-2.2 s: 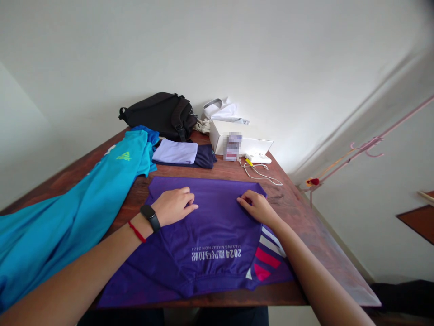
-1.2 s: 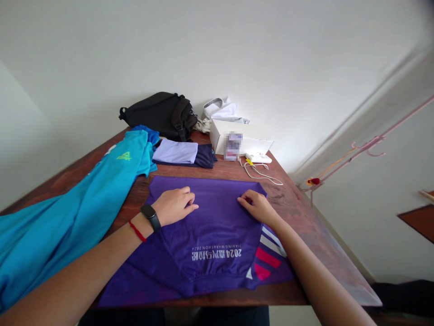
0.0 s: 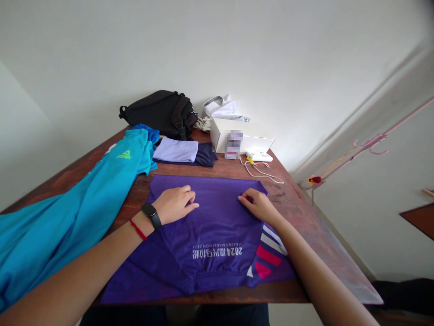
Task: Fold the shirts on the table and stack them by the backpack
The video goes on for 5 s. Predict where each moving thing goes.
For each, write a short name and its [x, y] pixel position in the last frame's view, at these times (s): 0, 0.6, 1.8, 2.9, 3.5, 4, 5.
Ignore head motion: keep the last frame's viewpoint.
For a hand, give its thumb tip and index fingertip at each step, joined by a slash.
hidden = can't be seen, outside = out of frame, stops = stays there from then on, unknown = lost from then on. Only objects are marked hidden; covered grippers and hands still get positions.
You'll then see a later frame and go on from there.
purple marathon T-shirt: [210, 229] [210, 229] [210, 229] [197, 232] [192, 235] [191, 235] [199, 226]
left hand: [198, 204]/[190, 204] [198, 204]/[190, 204] [198, 205]/[191, 205] [163, 179]/[160, 177] [165, 179]/[166, 172] stops
right hand: [239, 197]/[242, 203] [239, 197]/[242, 203] [239, 197]/[242, 203] [135, 310]/[132, 262] [113, 310]/[124, 259] [106, 290]/[107, 292] [125, 272]/[123, 258]

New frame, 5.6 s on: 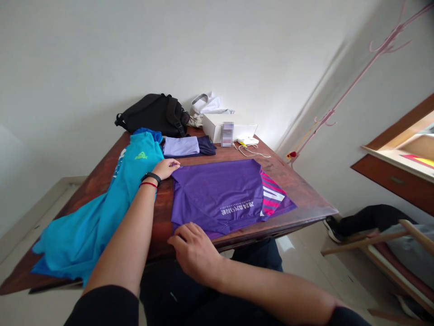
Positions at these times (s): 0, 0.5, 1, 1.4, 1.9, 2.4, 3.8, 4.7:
purple marathon T-shirt: [222, 194] [223, 193] [224, 194] [224, 192] [251, 202] [291, 208] [262, 202] [260, 205]
left hand: [181, 166]/[181, 166] [181, 165]/[181, 166] [178, 167]/[181, 167] [176, 165]/[177, 167] [192, 176]/[190, 175] [235, 176]/[223, 178] [234, 167]/[235, 170] [235, 176]/[234, 171]
right hand: [177, 248]/[170, 244] [181, 240]/[178, 236] [181, 221]/[180, 219] [206, 203]/[209, 207] [277, 209]/[269, 206] [352, 223]/[338, 218] [289, 179]/[292, 183] [287, 187]/[289, 187]

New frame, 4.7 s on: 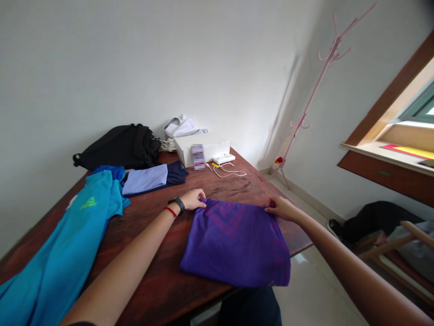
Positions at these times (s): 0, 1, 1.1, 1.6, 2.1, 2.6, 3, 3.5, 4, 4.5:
purple marathon T-shirt: [237, 241] [203, 234] [203, 235] [202, 235] [200, 239] [204, 234] [199, 237] [201, 235] stops
left hand: [206, 207]/[205, 201] [158, 212]/[155, 212] [158, 212]/[156, 213] [156, 212]/[155, 208] [194, 230]/[193, 210] [186, 224]/[182, 206] [187, 220]/[187, 203] [189, 225]/[186, 207] [182, 219]/[177, 204] unknown
right hand: [267, 210]/[270, 209] [217, 189]/[218, 190] [217, 188]/[218, 190] [216, 190]/[217, 187] [190, 225]/[187, 207] [212, 209]/[215, 195] [188, 217]/[183, 202] [199, 207]/[202, 194] [208, 202]/[212, 190] [212, 200]/[215, 188]

